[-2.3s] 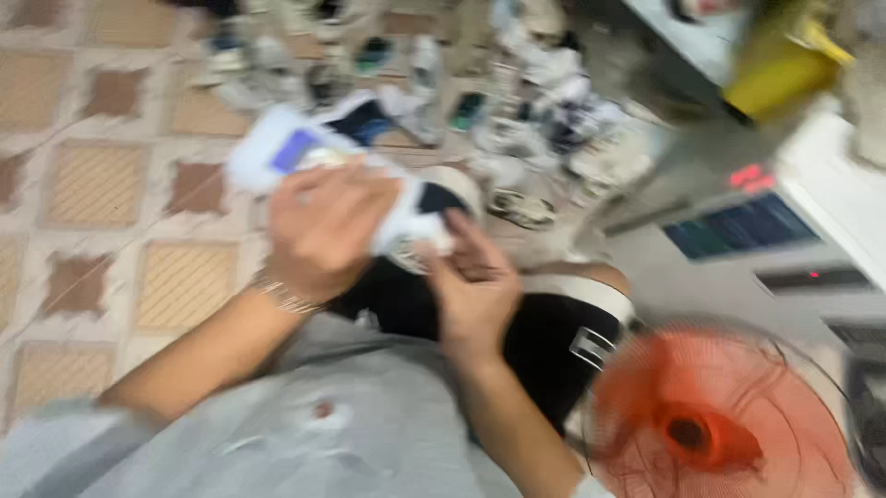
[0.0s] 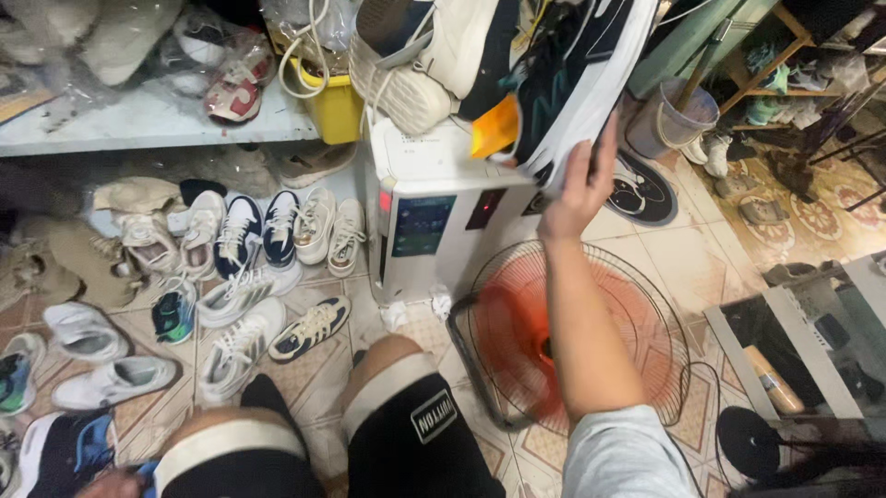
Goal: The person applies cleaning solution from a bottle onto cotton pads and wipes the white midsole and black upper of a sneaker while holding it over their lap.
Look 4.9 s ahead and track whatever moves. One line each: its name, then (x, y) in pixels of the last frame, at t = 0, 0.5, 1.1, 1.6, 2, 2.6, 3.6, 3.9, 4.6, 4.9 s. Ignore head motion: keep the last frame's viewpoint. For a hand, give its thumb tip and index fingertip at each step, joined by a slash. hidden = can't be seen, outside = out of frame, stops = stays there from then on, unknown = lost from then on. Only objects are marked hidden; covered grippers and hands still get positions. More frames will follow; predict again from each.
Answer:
black sneaker with white midsole and orange heel tab: (581, 83) (457, 329) outside (354, 492) (350, 481) (325, 492) outside outside stops
orange insole: (496, 127) (350, 472) outside outside outside hidden hidden hidden hidden hidden
right hand: (591, 147)/(614, 119) (491, 420)/(437, 367) outside outside (401, 492)/(368, 491) (399, 474)/(380, 474) outside outside outside outside

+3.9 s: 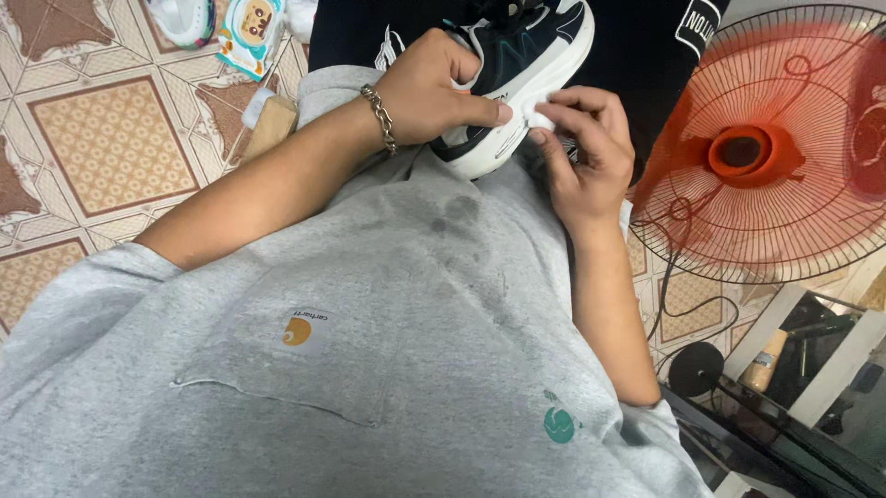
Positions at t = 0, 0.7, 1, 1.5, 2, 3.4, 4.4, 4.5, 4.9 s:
white cotton pad: (540, 119) (512, 150) (520, 142) (533, 128) hidden hidden (536, 124) hidden hidden
right hand: (537, 124)/(551, 98) (524, 136)/(519, 135) (524, 141)/(517, 137) (525, 139)/(519, 139) (521, 148)/(512, 153) (510, 154)/(505, 160) (534, 121)/(531, 118) stops

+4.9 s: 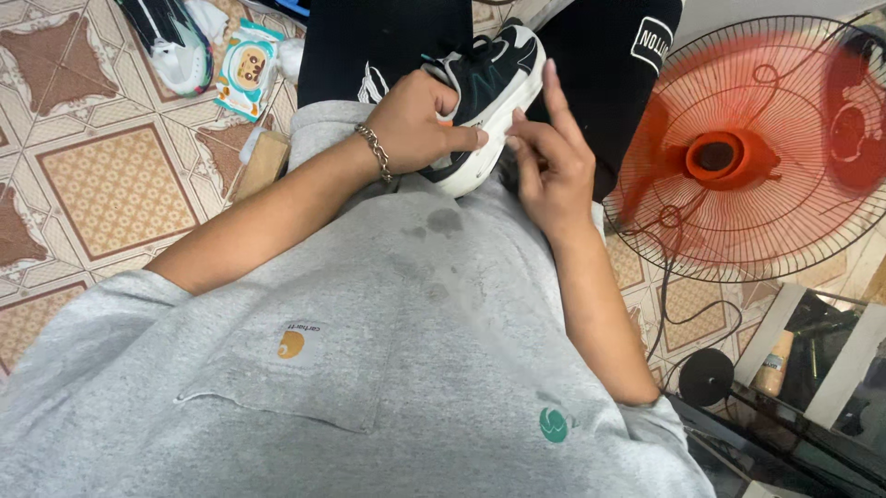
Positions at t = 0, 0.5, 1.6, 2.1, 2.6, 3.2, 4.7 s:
right hand: (506, 137)/(502, 141) (504, 139)/(500, 140) (507, 152)/(503, 156) (507, 155)/(504, 162) (500, 165)/(494, 169) (505, 169)/(489, 173) (506, 140)/(504, 137)

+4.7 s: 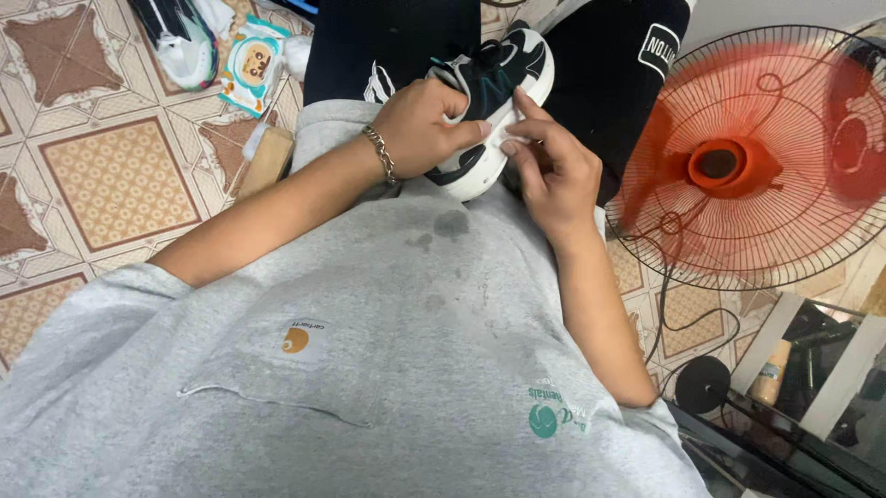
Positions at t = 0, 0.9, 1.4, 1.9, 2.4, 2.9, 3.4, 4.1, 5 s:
white cotton pad: (512, 140) hidden hidden hidden hidden hidden hidden hidden (589, 144)
black sneaker with white midsole and orange heel tab: (489, 111) (489, 111) (490, 111) (489, 108) (488, 110) (487, 112) (487, 109) (489, 107) (514, 82)
right hand: (510, 141)/(509, 139) (508, 149)/(502, 156) (507, 156)/(499, 162) (498, 150)/(497, 157) (501, 157)/(493, 164) (499, 157)/(496, 166) (505, 166)/(494, 177) (493, 164)/(490, 171) (594, 146)/(592, 142)

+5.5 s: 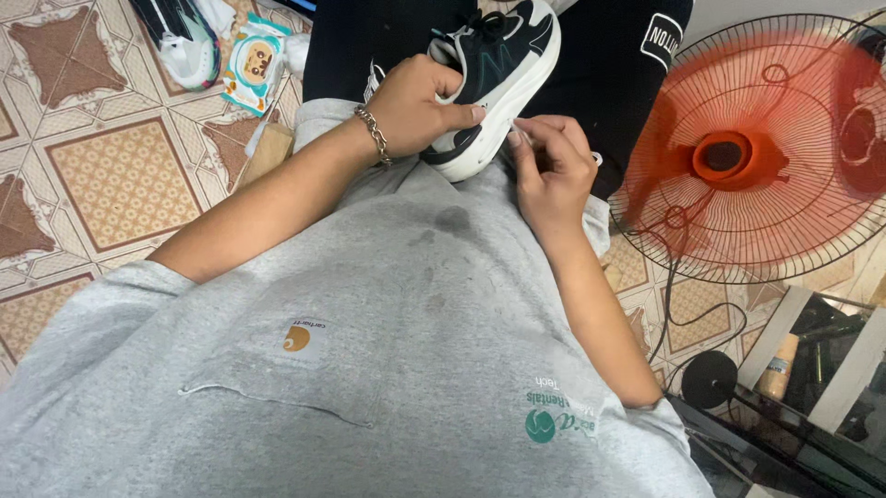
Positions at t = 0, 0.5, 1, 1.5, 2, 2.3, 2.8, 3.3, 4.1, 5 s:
white plastic bottle with purple label: (256, 138) (256, 138) (256, 138) (256, 138) (256, 138) (256, 138) (278, 151) outside outside outside
white cotton pad: (519, 130) (506, 127) (549, 120) (608, 134) (606, 135) (621, 104) (585, 125) (495, 117) (487, 143) (551, 104)
black sneaker with white midsole and orange heel tab: (490, 87) (488, 87) (493, 87) (505, 89) (533, 104) stops
left hand: (484, 115)/(431, 114) (482, 116)/(427, 111) (507, 119)/(439, 118) (481, 127)/(424, 121) (346, 10)/(344, 7) (226, 118)/(216, 112) (266, 132)/(258, 123) (249, 53)/outside (419, 54)/(432, 72) (293, 14)/outside
right hand: (516, 129)/(517, 122) (512, 123)/(506, 122) (550, 123)/(548, 119) (613, 148)/(611, 125) (607, 147)/(615, 131) (612, 119)/(647, 97) (571, 134)/(600, 109) (490, 145)/(517, 102) (477, 165)/(502, 114) (550, 145)/(562, 94)

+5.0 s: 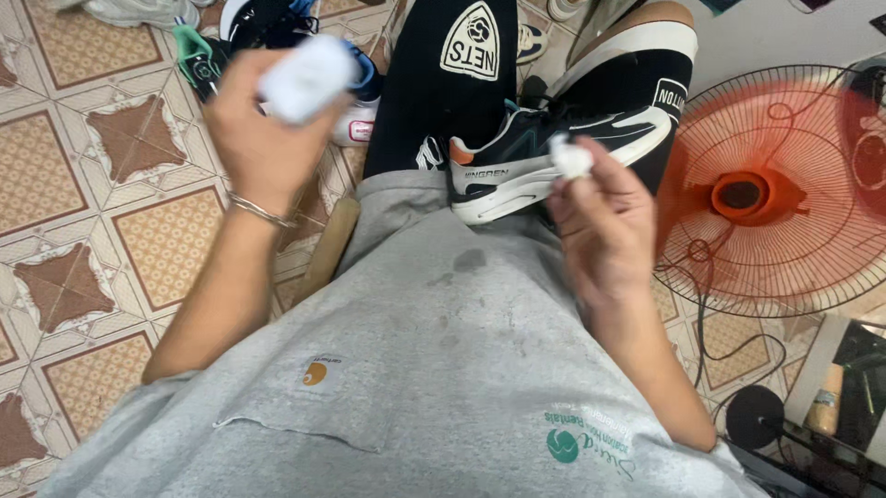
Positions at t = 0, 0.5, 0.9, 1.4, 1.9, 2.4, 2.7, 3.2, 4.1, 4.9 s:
white plastic bottle with purple label: (305, 80) (283, 224) (290, 234) stops
white cotton pad: (569, 158) (691, 180) (656, 180) (588, 190) (534, 192) (512, 182) (502, 201) (510, 184) (499, 191) (502, 192)
black sneaker with white midsole and orange heel tab: (554, 159) (554, 159) (554, 159) (552, 156) (507, 142) (508, 151) (505, 151) stops
left hand: (344, 97)/(303, 73) (302, 230)/(279, 217) (307, 227)/(254, 194) (479, 164)/(474, 136) (495, 176)/(474, 172) (498, 190)/(475, 173) stops
right hand: (571, 193)/(578, 149) (692, 199)/(707, 176) (658, 195)/(680, 168) (586, 198)/(604, 176) (531, 197)/(544, 180) (513, 196)/(511, 191) (509, 200)/(502, 206) (514, 189)/(508, 194) (502, 193)/(495, 205) (500, 198)/(499, 213)

